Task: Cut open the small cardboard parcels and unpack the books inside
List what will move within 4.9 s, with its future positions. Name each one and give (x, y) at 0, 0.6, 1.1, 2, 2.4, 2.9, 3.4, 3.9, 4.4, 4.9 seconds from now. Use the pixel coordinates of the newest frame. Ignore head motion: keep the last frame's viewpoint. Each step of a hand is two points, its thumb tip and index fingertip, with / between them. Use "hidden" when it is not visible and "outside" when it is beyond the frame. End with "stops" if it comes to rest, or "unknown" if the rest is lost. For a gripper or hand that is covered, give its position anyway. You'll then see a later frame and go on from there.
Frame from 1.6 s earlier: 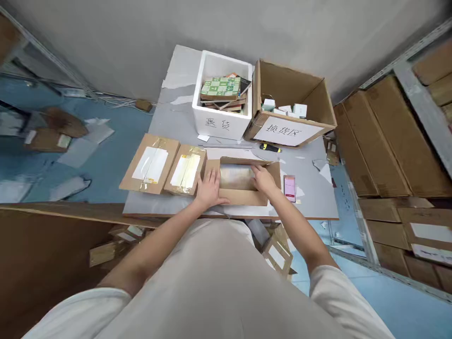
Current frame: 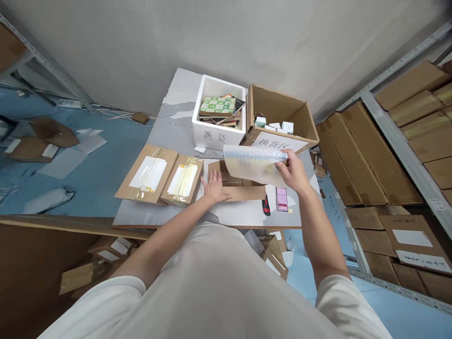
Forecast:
open cardboard box: (239, 185) (255, 180) stops
yellow picture book: (256, 167) (239, 176) (235, 160) (262, 161) (253, 163) (241, 173) (238, 188) (247, 206) (239, 183) (239, 186)
white foam sleeve: (254, 164) (240, 169) (232, 154) (219, 101) (212, 149) (202, 146) stops
left hand: (231, 195)/(220, 171) (224, 170)/(223, 171) (222, 153)/(222, 158) (195, 104)/(198, 100) (208, 153)/(203, 147) (220, 188)/(222, 174) (209, 193)/(210, 185) (219, 201)/(226, 197) (210, 203)/(214, 193) (213, 203)/(215, 195)
right hand: (276, 163)/(275, 156) (280, 166)/(284, 151) (250, 187)/(252, 179) (269, 182)/(274, 180) (262, 181)/(267, 179) (266, 181)/(264, 171) (270, 166)/(264, 163) (260, 178)/(256, 160) (266, 164)/(262, 159) (271, 162)/(265, 159)

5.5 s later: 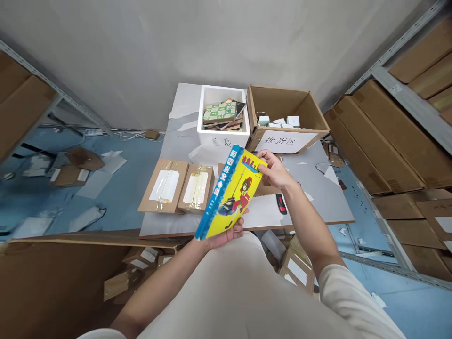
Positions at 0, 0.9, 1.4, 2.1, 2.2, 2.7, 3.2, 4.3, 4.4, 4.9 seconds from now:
open cardboard box: (266, 186) (266, 186) (266, 186) (266, 186) (266, 186) (266, 186) (261, 180) (338, 338) (330, 334) (298, 266)
yellow picture book: (232, 194) (242, 188) (239, 154) (221, 106) stops
white foam sleeve: (208, 153) (208, 153) (208, 153) (208, 153) (208, 153) (221, 156) (233, 171) (364, 284) (371, 282) (359, 258)
left hand: (236, 212)/(245, 209) (219, 206)/(223, 201) (208, 185)/(214, 181) (204, 160)/(200, 154) (204, 155)/(198, 146) (214, 159)/(212, 158) (235, 178)/(231, 184) (360, 289)/(355, 285) (350, 278)/(344, 272) (260, 213)/(254, 207)
right hand: (260, 167)/(256, 160) (262, 163)/(257, 161) (257, 132)/(257, 131) (234, 113)/(236, 108) (250, 121)/(252, 114) (295, 194)/(298, 192) (275, 190)/(276, 185) outside outside (324, 230)/(323, 222)

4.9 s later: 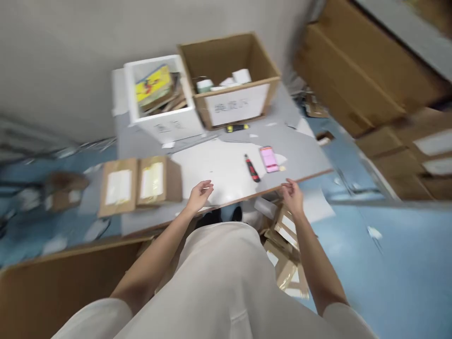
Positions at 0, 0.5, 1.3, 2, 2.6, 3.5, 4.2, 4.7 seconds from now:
small narrow taped parcel: (155, 180) (154, 181) (191, 166) (213, 172) (211, 177) (207, 176) (206, 180) (208, 182)
left hand: (214, 189)/(211, 184) (149, 197)/(149, 200) (167, 179)/(164, 173) (195, 182)/(190, 173) (188, 184)/(187, 179) (191, 199)/(189, 188) (181, 183)/(182, 192) (186, 196)/(187, 190)
right hand: (284, 187)/(286, 180) (173, 169)/(169, 150) (205, 158)/(210, 156) (230, 176)/(235, 173) (229, 175)/(229, 170) (228, 186)/(226, 175) (223, 171)/(225, 173) (229, 183)/(227, 174)

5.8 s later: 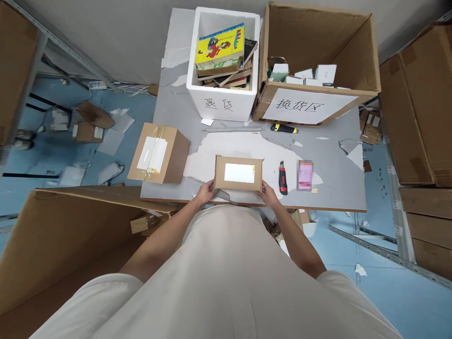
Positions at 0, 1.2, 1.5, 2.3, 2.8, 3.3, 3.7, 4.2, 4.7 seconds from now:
red and black utility knife: (282, 178) (282, 174) (276, 157) (233, 167) (282, 174) (280, 179) (277, 180) (280, 195) (270, 175)
left hand: (219, 190)/(219, 180) (227, 180)/(230, 176) (228, 183)/(232, 178) (226, 181)/(231, 178) (227, 181)/(231, 177) (235, 187)/(234, 160) (238, 184)/(235, 157) (238, 184)/(235, 157) (217, 154)/(218, 152)
right hand: (257, 193)/(257, 179) (278, 184)/(284, 176) (276, 171)/(276, 156) (248, 171)/(229, 166) (304, 181)/(280, 173) (283, 186)/(283, 176) (280, 187)/(278, 177) (286, 201)/(281, 192) (271, 175)/(270, 175)

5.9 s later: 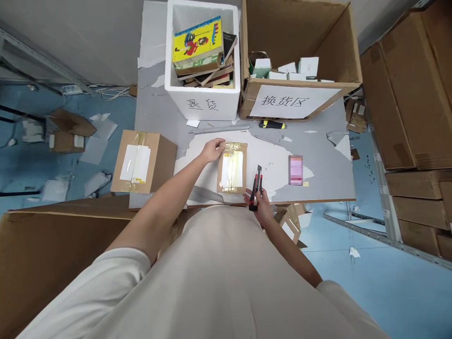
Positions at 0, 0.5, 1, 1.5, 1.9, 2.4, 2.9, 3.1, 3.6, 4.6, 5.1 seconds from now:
small narrow taped parcel: (232, 168) (223, 171) (229, 170) (228, 172) (229, 173) (228, 171) (224, 172) (227, 177) (227, 169) (226, 167) (223, 167)
red and black utility knife: (256, 188) (254, 152) (262, 173) (263, 175) (266, 182) (271, 187) (256, 172) (259, 170) (258, 169) (257, 162) (242, 158)
left hand: (225, 147)/(225, 142) (203, 182)/(197, 179) (224, 189)/(213, 161) (223, 188)/(214, 162) (223, 188)/(215, 162) (224, 191)/(215, 161) (209, 188)/(203, 175) (205, 179)/(204, 173) (205, 175)/(204, 167) unknown
right hand: (258, 191)/(257, 189) (256, 155)/(254, 151) (265, 180)/(265, 168) (267, 182)/(261, 171) (269, 189)/(264, 177) (274, 195)/(271, 183) (252, 178)/(255, 173) (254, 176)/(257, 172) (253, 173)/(256, 169) (252, 170)/(254, 164) (244, 169)/(244, 158)

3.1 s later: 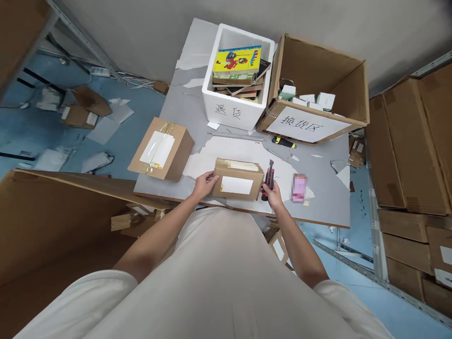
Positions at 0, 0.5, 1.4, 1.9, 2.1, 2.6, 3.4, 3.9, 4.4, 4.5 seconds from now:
small narrow taped parcel: (237, 180) (238, 173) (239, 171) (237, 170) (236, 170) (234, 168) (232, 169) (235, 168) stops
red and black utility knife: (268, 180) (267, 178) (268, 172) (256, 165) (236, 167) (232, 166) (235, 165) (254, 169) (286, 178) (287, 178)
right hand: (263, 184)/(266, 181) (263, 181)/(264, 179) (263, 178)/(264, 174) (257, 175)/(258, 165) (242, 174)/(235, 164) (236, 172)/(231, 164) (246, 172)/(234, 164) (263, 176)/(252, 168) (291, 188)/(287, 173) (289, 190)/(289, 173)

